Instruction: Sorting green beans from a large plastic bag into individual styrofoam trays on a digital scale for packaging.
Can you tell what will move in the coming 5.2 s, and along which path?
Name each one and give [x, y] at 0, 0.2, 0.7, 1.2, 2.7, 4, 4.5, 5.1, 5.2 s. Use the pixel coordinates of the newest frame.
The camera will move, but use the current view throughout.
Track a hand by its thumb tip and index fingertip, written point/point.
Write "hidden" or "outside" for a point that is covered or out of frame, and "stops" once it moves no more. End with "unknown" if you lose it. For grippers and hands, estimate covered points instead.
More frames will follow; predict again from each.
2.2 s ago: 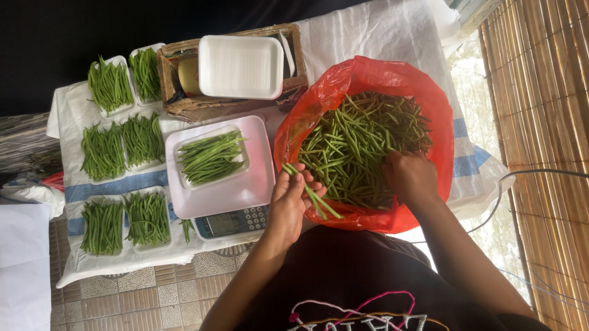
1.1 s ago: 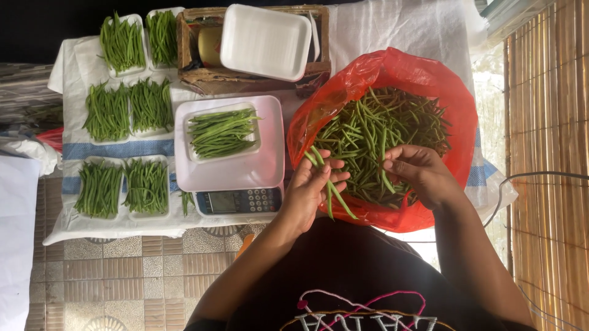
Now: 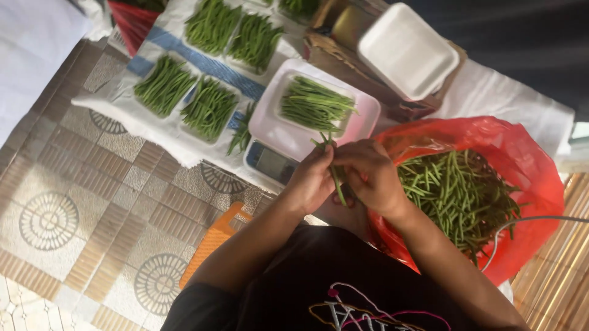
bunch of green beans: [335, 172] [316, 152] [303, 121] [305, 109] hidden hidden hidden hidden hidden
left hand: [335, 145]/[342, 142] [307, 130]/[318, 126] [288, 121]/[295, 114] [305, 108]/[300, 105] [317, 117]/[313, 112] [374, 150]/[374, 146] [387, 158]/[391, 158] [381, 161]/[387, 162] [385, 167]/[391, 168]
right hand: [346, 167]/[329, 161] [316, 146]/[312, 139] [312, 137]/[311, 137] [318, 112]/[321, 114] [330, 144]/[330, 140] [462, 229]/[465, 214] [471, 234]/[472, 229] [478, 201]/[487, 191] [475, 190]/[483, 181]

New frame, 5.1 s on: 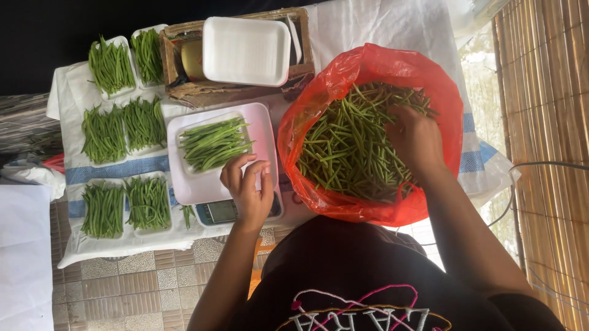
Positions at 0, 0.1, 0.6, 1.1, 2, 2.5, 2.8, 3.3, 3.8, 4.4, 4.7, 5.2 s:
bunch of green beans: hidden hidden [377, 137] [303, 175] [330, 199] [319, 201] [313, 190] [311, 184] [315, 203] [301, 195] [314, 185] [303, 184]
left hand: [265, 167]/[268, 166] [271, 169]/[274, 168] [313, 177]/[318, 168] [301, 170]/[308, 164] [322, 167]/[337, 167] [318, 185]/[329, 180] [305, 175]/[318, 169] [308, 170]/[319, 163] [316, 182]/[326, 179] [296, 180]/[304, 172] [305, 169]/[311, 160] [292, 169]/[295, 160]
right hand: [386, 128]/[389, 114] [378, 121]/[380, 107] [398, 145]/[398, 136] [363, 152]/[361, 150] [340, 174]/[337, 174] [346, 150]/[344, 147] [372, 139]/[372, 135] [371, 161]/[373, 154] [315, 195]/[316, 193] [364, 115]/[367, 109] [364, 156]/[369, 147] [343, 154]/[343, 150]

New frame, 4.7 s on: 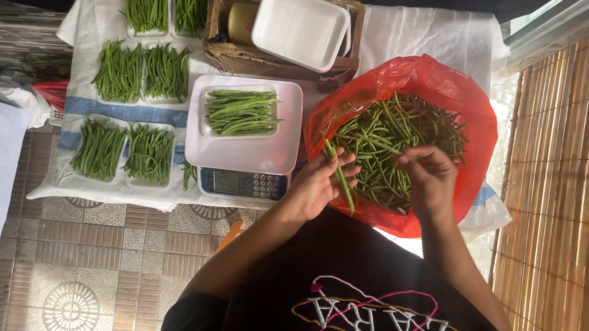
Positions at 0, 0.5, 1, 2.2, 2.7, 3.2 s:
bunch of green beans: [341, 176] [327, 172] [325, 176] [318, 175] [327, 172] [349, 176]
left hand: [337, 157]/[344, 150] [321, 154]/[325, 147] [320, 158]/[326, 150] [311, 156]/[316, 150] [322, 151]/[327, 145] [342, 156]/[348, 147]
right hand: [399, 159]/[406, 152] [377, 152]/[378, 148] [408, 142]/[407, 137] [423, 161]/[427, 154] [442, 166]/[447, 159] [382, 191]/[389, 192]

